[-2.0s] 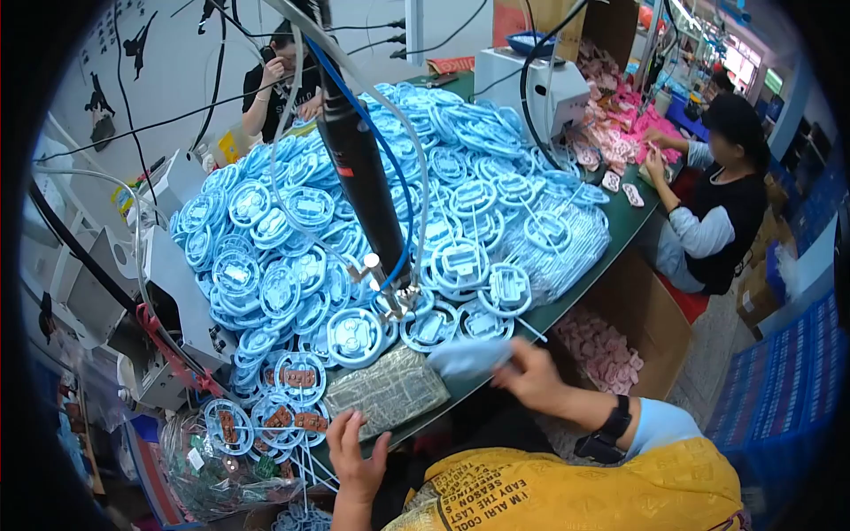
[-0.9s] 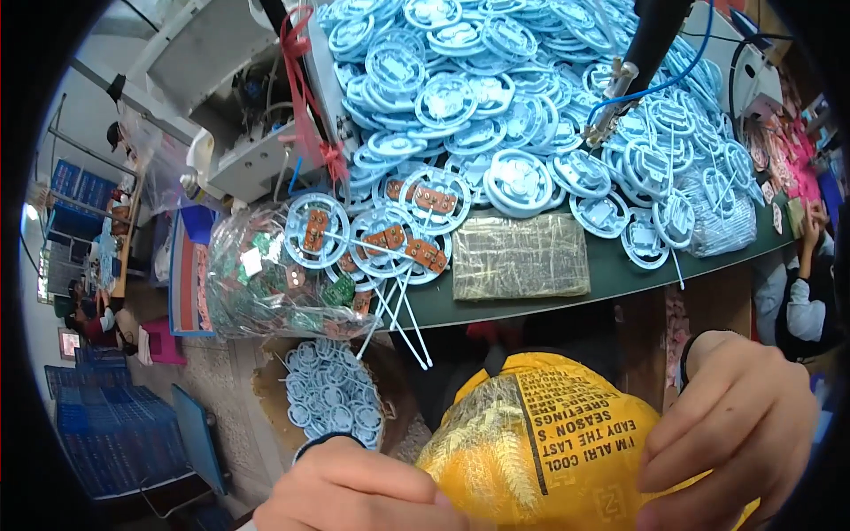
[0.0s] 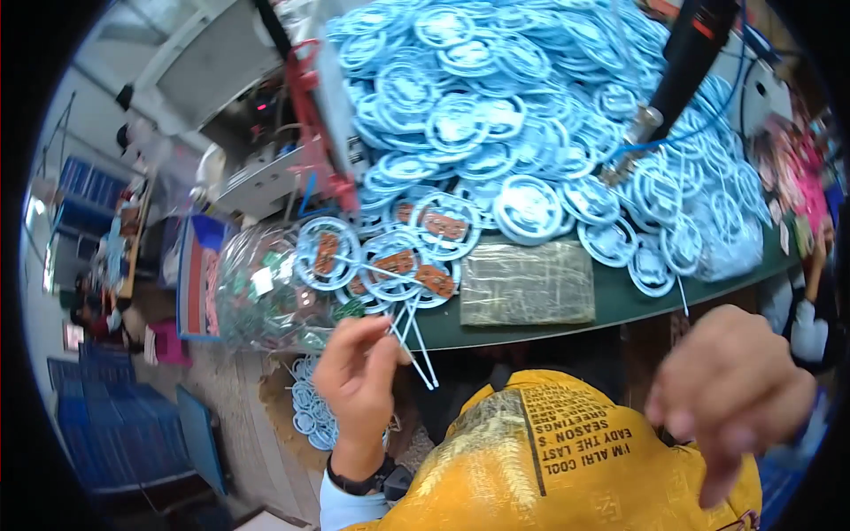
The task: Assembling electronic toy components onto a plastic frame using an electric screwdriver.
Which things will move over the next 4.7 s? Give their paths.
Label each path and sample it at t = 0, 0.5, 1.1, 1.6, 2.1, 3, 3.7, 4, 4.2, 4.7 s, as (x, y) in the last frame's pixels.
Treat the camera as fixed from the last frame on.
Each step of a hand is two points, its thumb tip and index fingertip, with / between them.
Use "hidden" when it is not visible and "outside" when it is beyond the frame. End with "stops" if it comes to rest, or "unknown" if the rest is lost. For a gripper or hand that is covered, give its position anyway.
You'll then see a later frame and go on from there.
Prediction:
blue frame with board and stick: (327, 252) (327, 252) (327, 252) (327, 252) (327, 252) (327, 252) (333, 261) (333, 287) (395, 258) (414, 246)
small brown circuit board: hidden hidden hidden hidden hidden (434, 288) (469, 305) (505, 289) (527, 268) (448, 203)
right hand: (649, 511)/(672, 471) outside/(493, 530) (444, 510)/(402, 497) unknown

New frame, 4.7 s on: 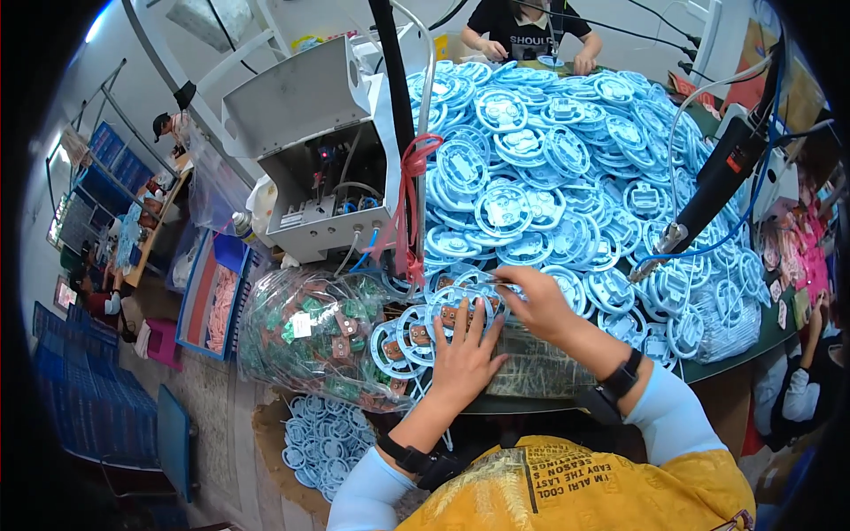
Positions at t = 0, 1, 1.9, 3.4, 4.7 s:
blue frame with board and stick: (465, 315) (456, 296) (478, 306) stops
small brown circuit board: (502, 281) (540, 172) (554, 386) hidden hidden
round blue plastic frame: hidden hidden (465, 164) (522, 360) (555, 359)
left hand: (501, 356)/(498, 319) (476, 341)/(477, 299) (475, 191)/(463, 173) (488, 373)/(493, 364) (510, 365)/(516, 356)
right hand: (496, 293)/(493, 277) (541, 183)/(543, 174) (556, 393)/(560, 378) (541, 389)/(538, 371) (571, 386)/(570, 373)

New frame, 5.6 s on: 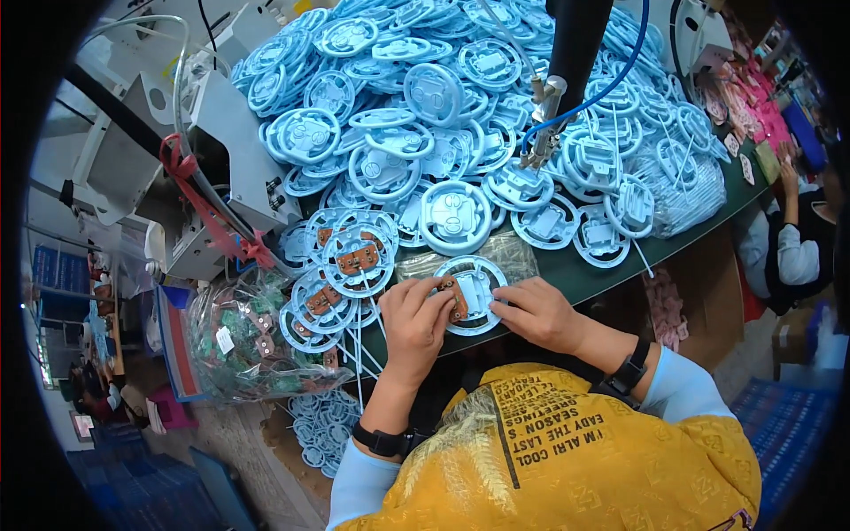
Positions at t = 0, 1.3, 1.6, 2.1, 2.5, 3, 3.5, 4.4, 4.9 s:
blue frame with stick: hidden hidden (626, 207) (626, 207) (621, 208) (575, 181) (588, 185) stops
left hand: (449, 304)/(449, 293) (462, 319)/(462, 291) (458, 321)/(459, 295) (450, 326)/(450, 299) (450, 326)/(451, 297) (452, 324)/(455, 294) (470, 335)/(454, 293) (482, 334)/(457, 295) (482, 336)/(459, 295)
right hand: (508, 318)/(496, 304) (601, 177)/(604, 164) (666, 144)/(672, 138) (679, 180)/(680, 177) (614, 217)/(636, 203) (575, 168)/(591, 156) (627, 176)/(630, 173) (518, 295)/(518, 285) (516, 292)/(515, 281)

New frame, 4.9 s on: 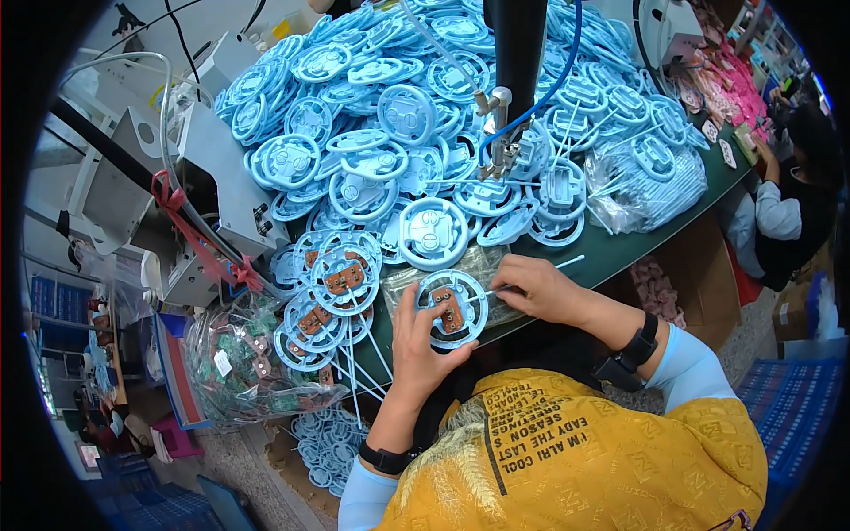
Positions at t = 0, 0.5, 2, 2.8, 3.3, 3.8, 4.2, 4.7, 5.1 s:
black electric screwdriver: (518, 60) (518, 60) (519, 82) (444, 136) (408, 107) (401, 122) (429, 96) (421, 186) (377, 233)
thin blue plastic stick: (531, 277) (531, 285) (504, 302) stops
left hand: (470, 344)/(443, 305) (469, 344)/(446, 307) (450, 321)/(444, 305) (451, 321)/(444, 314) (446, 325)/(445, 304) (447, 325)/(447, 304) (449, 321)/(447, 302) (445, 323)/(443, 316) (442, 321)/(444, 313)
right hand: (499, 298)/(497, 288) (494, 302)/(495, 296) (412, 121)/(413, 21) (390, 210)/(395, 132) (345, 194)/(349, 108) (359, 190)/(369, 123) (353, 158)/(378, 90) (377, 262)/(371, 166) (365, 310)/(346, 226)

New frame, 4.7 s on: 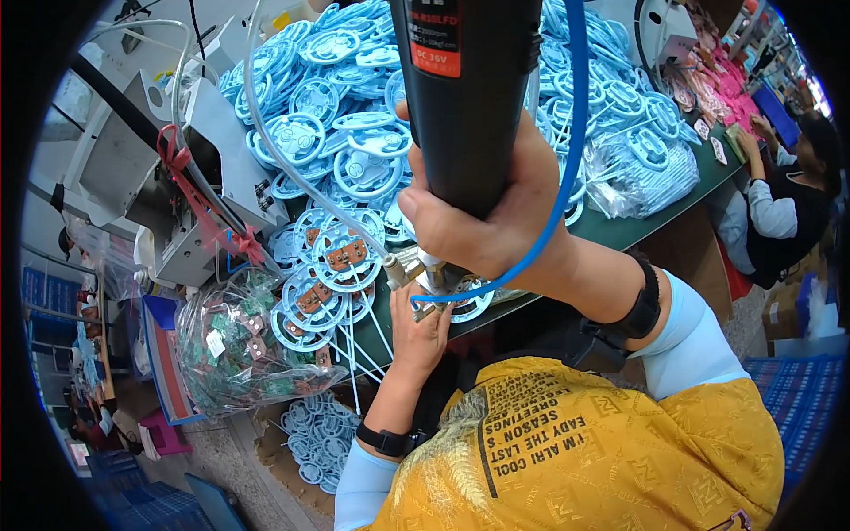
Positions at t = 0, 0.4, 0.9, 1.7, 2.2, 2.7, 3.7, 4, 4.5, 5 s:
black electric screwdriver: (465, 119) (435, 145) (489, 119) (534, 74) (558, 42) outside stops
small brown circuit board: hidden hidden hidden hidden (458, 281) (460, 285) (332, 241) (317, 241) stops
round blue plastic frame: (461, 292) (460, 291) (459, 290) (459, 284) (461, 281) (462, 285) (331, 239) (317, 241) stops
thin blue plastic stick: (521, 262) (521, 262) (521, 262) (521, 262) (521, 262) (519, 283) (358, 317) (354, 303) stops
round blue plastic frame: hidden hidden hidden hidden hidden hidden hidden (364, 126) (357, 75) (374, 132)
left hand: (446, 304)/(444, 298) (443, 302)/(445, 294) (445, 305)/(445, 293) (448, 299)/(448, 278) (366, 260)/(360, 242) (441, 292)/(426, 286) (349, 267)/(335, 229) (451, 301)/(447, 274) (463, 300)/(457, 275) (461, 298)/(455, 273)
right hand: (406, 204)/(408, 109) (393, 252)/(382, 159) (424, 200)/(437, 126) (445, 156)/(466, 78) (504, 85)/(530, 47) (504, 257)/(506, 240) (391, 229)/(380, 211) (381, 139)/(378, 130) (375, 78)/(386, 77) (412, 142)/(400, 122)

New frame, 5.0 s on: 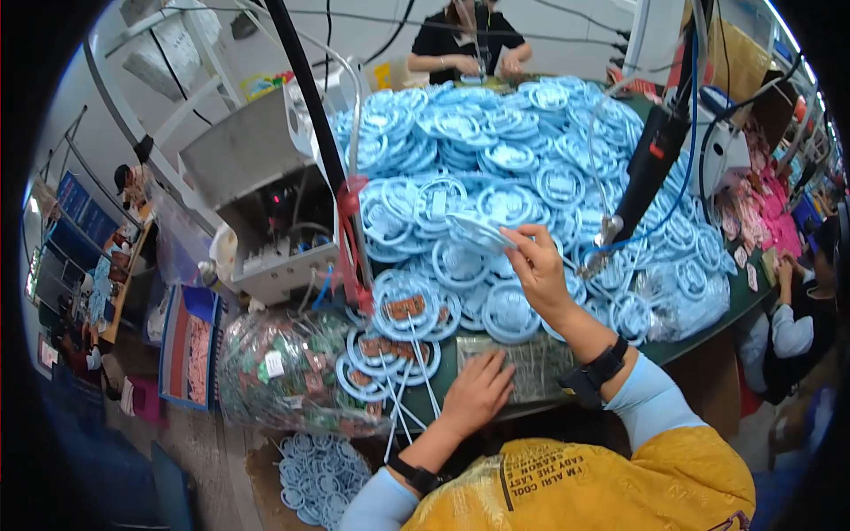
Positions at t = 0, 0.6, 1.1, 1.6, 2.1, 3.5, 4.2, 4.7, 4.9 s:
round blue plastic frame: (481, 232) (515, 374) (514, 375) stops
thin blue plastic stick: hidden hidden (653, 302) (654, 264) (666, 294) (521, 248) (536, 347) (601, 380) (597, 379)
round blue plastic frame: hidden hidden hidden hidden hidden (471, 257) (448, 352) stops
left hand: (509, 387)/(512, 366) (473, 379)/(472, 371) (504, 408)/(508, 388) (498, 409)/(501, 393) (501, 410)/(504, 393) (466, 397)/(465, 387) (478, 391)/(471, 374) (464, 394)/(464, 386) (464, 394)/(463, 386)
right hand: (509, 250)/(504, 231) (543, 393)/(533, 378) (655, 308)/(660, 301) (657, 293)/(657, 293) (670, 295)/(670, 289) (501, 256)/(504, 253) (535, 359)/(538, 344) (548, 372)/(556, 367) (547, 370)/(550, 354)

